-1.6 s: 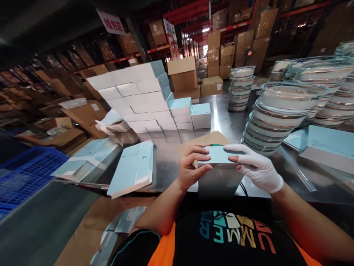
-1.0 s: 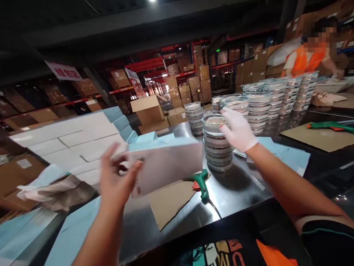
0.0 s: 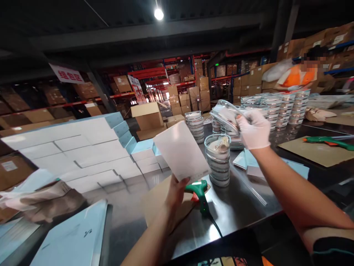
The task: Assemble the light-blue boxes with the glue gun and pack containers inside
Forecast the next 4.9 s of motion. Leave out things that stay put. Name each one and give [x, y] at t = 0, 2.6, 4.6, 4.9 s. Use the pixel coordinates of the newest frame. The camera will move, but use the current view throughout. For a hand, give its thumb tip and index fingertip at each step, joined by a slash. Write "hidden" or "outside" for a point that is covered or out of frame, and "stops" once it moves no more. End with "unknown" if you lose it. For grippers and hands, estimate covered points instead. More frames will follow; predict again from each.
light-blue box: [181, 153] [152, 215] [165, 216] [166, 213]
green glue gun: [199, 191] [194, 188] hidden [194, 184]
left hand: [188, 177]/[185, 170] [138, 227]/[134, 216] [148, 208]/[149, 202] [145, 204]/[149, 197]
right hand: [233, 116]/[237, 122] [199, 200]/[199, 197] unknown

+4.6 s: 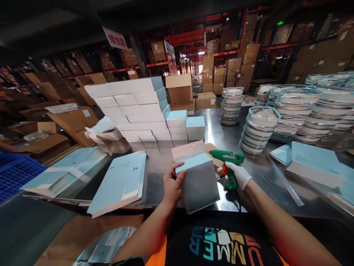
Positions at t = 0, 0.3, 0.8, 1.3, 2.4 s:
light-blue box: [197, 180] [198, 179] [208, 180] [205, 179] [212, 184]
left hand: [186, 169]/[184, 165] [183, 165]/[183, 161] [198, 174]/[191, 166] [202, 187]/[204, 173] [205, 196]/[202, 171]

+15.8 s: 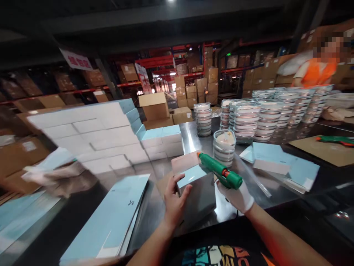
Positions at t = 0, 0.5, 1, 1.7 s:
light-blue box: [194, 191] [194, 190] [195, 190] [181, 188]
green glue gun: [222, 173] [212, 178] [219, 175] [219, 175]
right hand: [215, 181]/[216, 183] [213, 167]/[212, 179] [195, 175]/[192, 166] [198, 185]/[194, 182]

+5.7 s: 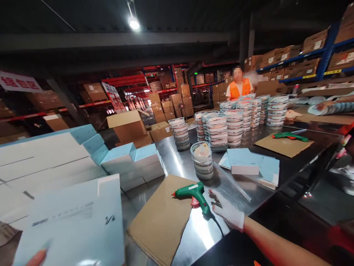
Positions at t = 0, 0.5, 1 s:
light-blue box: hidden [152, 230] [158, 206]
right hand: [212, 207]/[208, 195] [179, 195]/[177, 175] [167, 216]/[166, 185]

